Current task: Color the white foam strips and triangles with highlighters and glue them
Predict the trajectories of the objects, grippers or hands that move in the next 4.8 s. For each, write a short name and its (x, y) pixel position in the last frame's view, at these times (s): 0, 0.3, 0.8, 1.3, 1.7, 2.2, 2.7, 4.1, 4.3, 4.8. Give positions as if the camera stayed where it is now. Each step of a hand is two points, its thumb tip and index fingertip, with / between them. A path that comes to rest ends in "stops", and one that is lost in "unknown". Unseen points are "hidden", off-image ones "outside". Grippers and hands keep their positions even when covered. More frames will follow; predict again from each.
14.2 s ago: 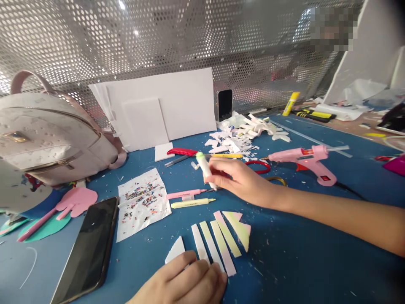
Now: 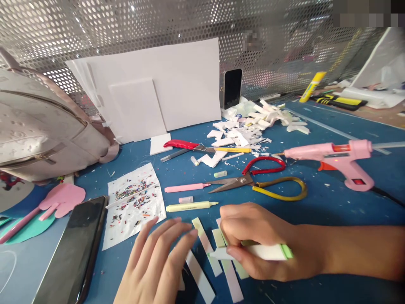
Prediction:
white highlighter with green end: (252, 253) (252, 255) (254, 260) (257, 259) (260, 264) (255, 251) (263, 263) (268, 256) (261, 247) (252, 251)
left hand: (190, 282)/(197, 235) (209, 272)/(192, 213) (207, 263)/(197, 208) (202, 263)/(195, 209) (208, 266)/(196, 209) (207, 266)/(197, 211) (207, 265)/(195, 210) (205, 262)/(193, 208) stops
right hand: (231, 255)/(251, 250) (232, 259)/(251, 253) (235, 266)/(251, 256) (235, 262)/(256, 254) (238, 266)/(260, 264) (232, 242)/(254, 246) (240, 264)/(263, 262) (242, 246)/(268, 253) (237, 236)/(258, 246) (230, 243)/(253, 249)

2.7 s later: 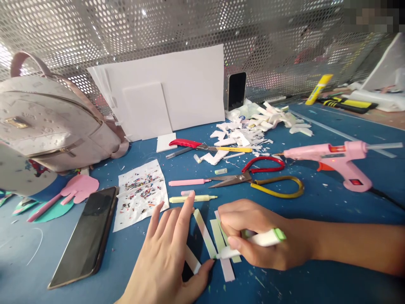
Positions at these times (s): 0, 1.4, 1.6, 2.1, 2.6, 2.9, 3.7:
white highlighter with green end: (251, 243) (254, 236) (249, 229) (242, 233) (245, 235) (247, 233) (251, 240)
right hand: (231, 245)/(252, 244) (233, 228)/(256, 236) (230, 220)/(248, 231) (224, 227)/(244, 233) (225, 227)/(246, 233) (227, 226)/(249, 234) (230, 234)/(252, 237)

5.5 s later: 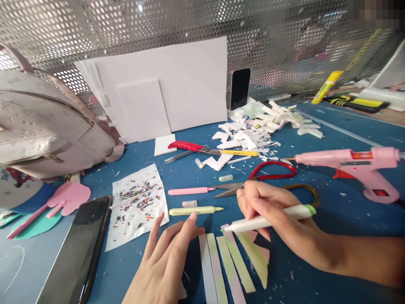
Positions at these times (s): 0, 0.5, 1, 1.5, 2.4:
white highlighter with green end: (269, 220) (271, 226) outside (286, 248) (223, 204)
left hand: (200, 269)/(195, 215) outside/(190, 222) (222, 301)/(198, 220) (209, 300)/(193, 222) outside/(189, 224)
right hand: (248, 199)/(254, 220) (252, 215)/(241, 223) outside (263, 233)/(263, 248) (233, 213)/(261, 214)

